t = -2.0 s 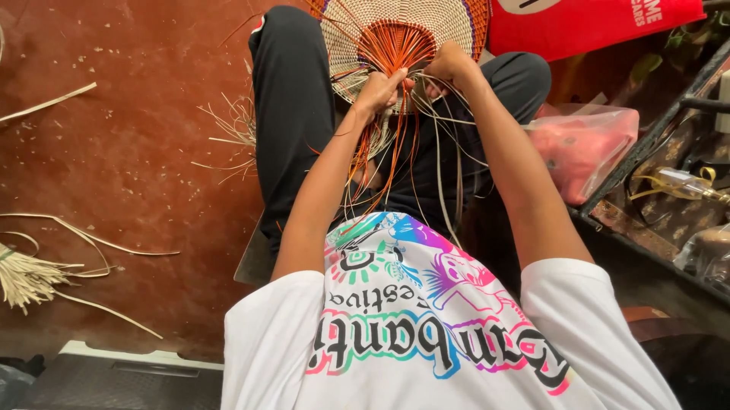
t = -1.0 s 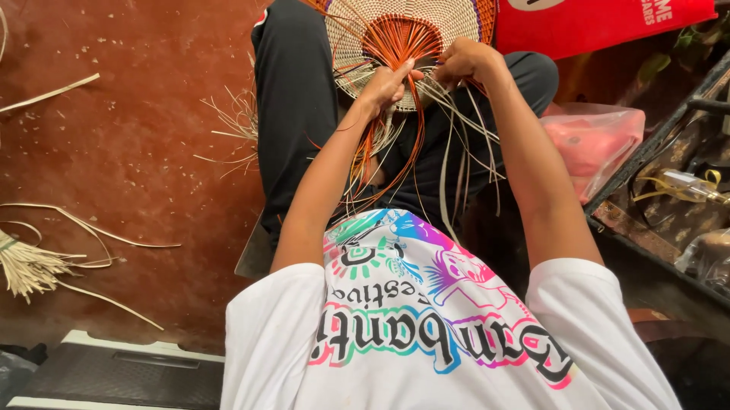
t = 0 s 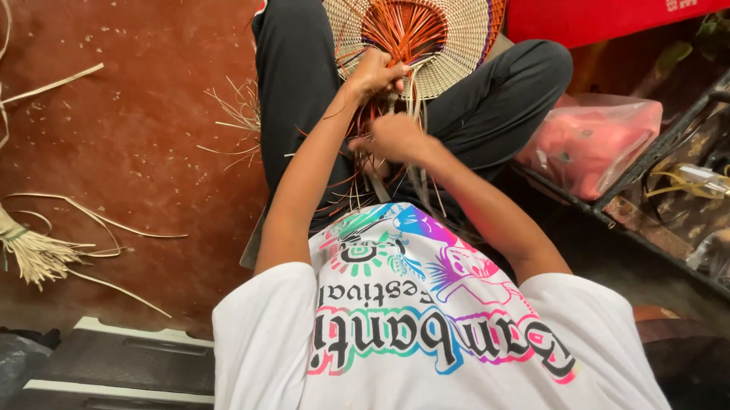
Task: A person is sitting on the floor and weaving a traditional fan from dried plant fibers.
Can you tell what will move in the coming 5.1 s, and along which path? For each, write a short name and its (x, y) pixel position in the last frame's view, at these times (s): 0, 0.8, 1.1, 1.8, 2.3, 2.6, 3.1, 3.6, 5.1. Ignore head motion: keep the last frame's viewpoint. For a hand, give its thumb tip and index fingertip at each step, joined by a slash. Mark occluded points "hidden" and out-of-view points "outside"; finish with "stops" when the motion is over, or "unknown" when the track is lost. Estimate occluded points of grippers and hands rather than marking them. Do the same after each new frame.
left hand: (408, 68)/(401, 75) (404, 66)/(403, 70) (404, 67)/(403, 68) (387, 78)/(387, 87) (385, 61)/(387, 75) (392, 75)/(394, 77) (392, 70)/(383, 80) (396, 70)/(390, 79) (398, 72)/(394, 79)
right hand: (358, 140)/(378, 132) (509, 29)/(519, 40) (570, 18)/(565, 35) (527, 144)/(527, 141) (394, 69)/(390, 67) (428, 96)/(419, 97) (418, 126)/(411, 127) (394, 78)/(403, 81) (405, 78)/(407, 84)

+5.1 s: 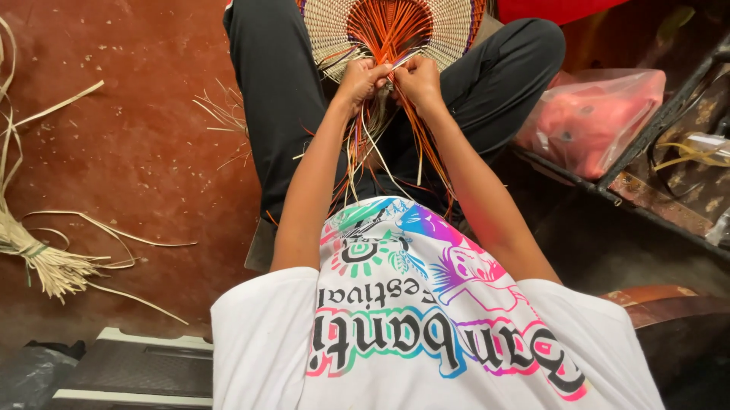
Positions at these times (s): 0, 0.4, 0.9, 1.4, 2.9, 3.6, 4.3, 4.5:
round woven orange and cream fan: (390, 10) (392, 10) outside outside outside outside stops
left hand: (389, 67)/(386, 74) (392, 68)/(388, 75) (384, 58)/(380, 74) (381, 60)/(380, 72) (370, 83)/(371, 89) (403, 122)/(397, 121) (353, 43)/(348, 55) (350, 49)/(348, 56)
right hand: (397, 72)/(400, 78) (407, 75)/(406, 81) (398, 72)/(399, 72) (395, 69)/(395, 71) (397, 51)/(394, 80) (373, 62)/(387, 70) (397, 35)/(394, 78) (395, 35)/(392, 77)

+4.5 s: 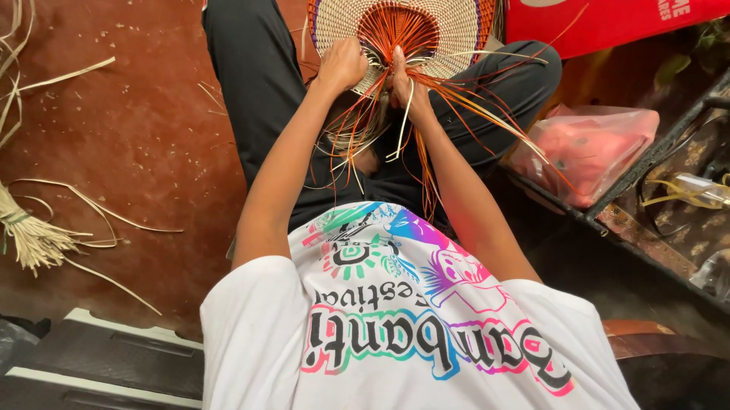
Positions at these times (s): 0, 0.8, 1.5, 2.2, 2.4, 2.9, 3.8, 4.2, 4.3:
left hand: (353, 57)/(350, 64) (413, 125)/(408, 132) (428, 139)/(425, 142) (375, 90)/(371, 83) (362, 101)/(355, 108) (368, 72)/(359, 68) (380, 69)/(379, 81) (366, 55)/(365, 58) (367, 58)/(364, 60)
right hand: (398, 48)/(391, 88) (385, 83)/(384, 85) (385, 84)/(385, 92) (393, 88)/(396, 89) (389, 82)/(391, 90) (395, 69)/(402, 86) stops

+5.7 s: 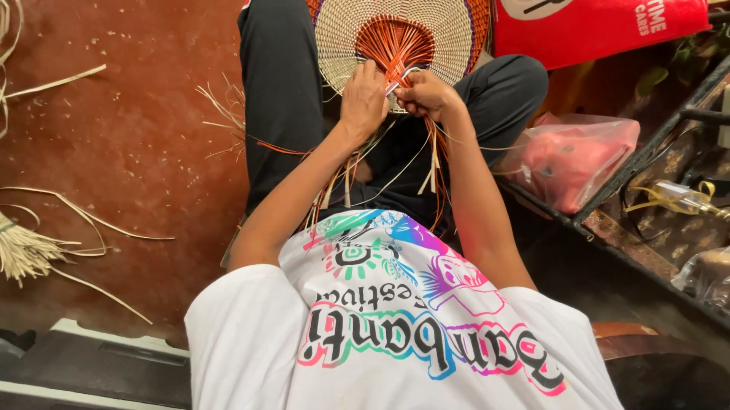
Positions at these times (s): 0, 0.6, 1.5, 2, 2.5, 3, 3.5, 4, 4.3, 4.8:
round woven orange and cream fan: (396, 22) (391, 25) (400, 27) (400, 33) (400, 39) (398, 42) stops
left hand: (379, 95)/(377, 85) (384, 90)/(382, 92) (384, 90)/(373, 91) (381, 88)/(385, 96) (377, 94)/(378, 88) (382, 93)/(384, 92) (383, 95)/(381, 94) (375, 87)/(374, 91) (389, 88)/(383, 99) (379, 85)/(384, 90)

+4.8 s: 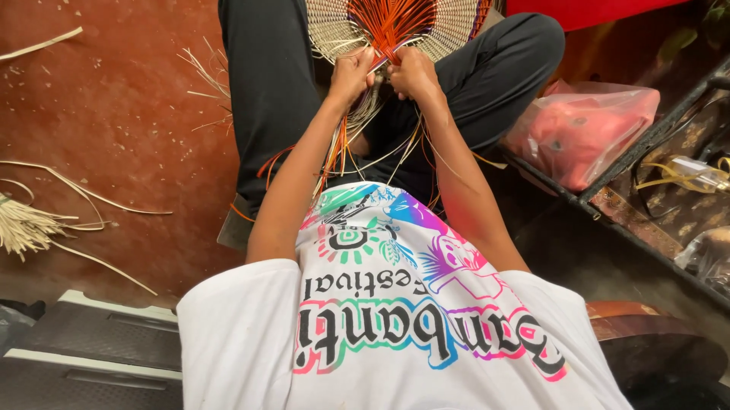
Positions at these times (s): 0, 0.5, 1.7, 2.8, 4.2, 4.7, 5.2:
round woven orange and cream fan: (392, 5) (392, 8) (394, 13) (394, 21) (381, 20) (394, 15) (393, 22)
left hand: (372, 52)/(378, 57) (382, 61)/(383, 72) (384, 59)/(382, 65) (390, 56)/(385, 58) (395, 48)/(385, 50) (397, 54)/(391, 57) (394, 45)/(388, 66)
right hand: (396, 71)/(396, 78) (390, 74)/(400, 79) (394, 70)/(409, 75) (398, 63)/(416, 80) (413, 13)/(410, 34) (365, 36)/(368, 17) (425, 49)/(445, 54)

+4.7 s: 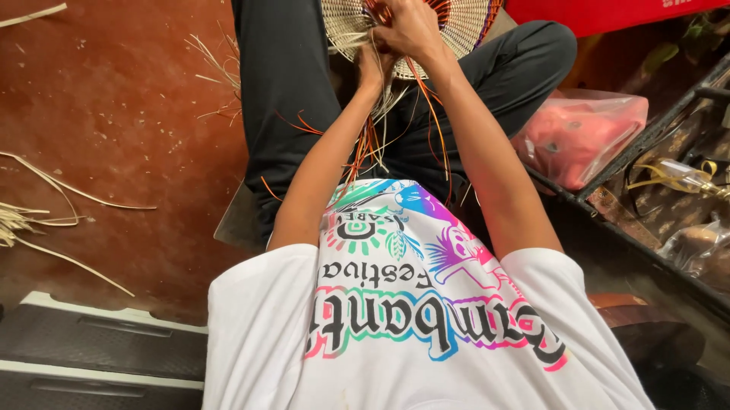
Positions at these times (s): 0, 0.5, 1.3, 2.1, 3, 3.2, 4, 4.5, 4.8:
round woven orange and cream fan: (404, 7) (402, 14) (401, 20) (405, 10) (412, 15) (409, 16) (418, 13) stops
left hand: (403, 47)/(397, 50) (403, 37)/(396, 58) (403, 35)/(384, 63) (408, 34)/(390, 62) (413, 47)/(404, 53) (412, 46)/(400, 60) (404, 61)/(404, 63) (407, 53)/(407, 62) (409, 62)/(407, 61)
right hand: (375, 26)/(379, 7) (430, 44)/(450, 49) (522, 60)/(531, 53) (418, 45)/(413, 52) (418, 49)/(421, 63) (417, 64)/(422, 71) (402, 69)/(413, 73) (438, 100)/(435, 97) (437, 48)/(436, 54)

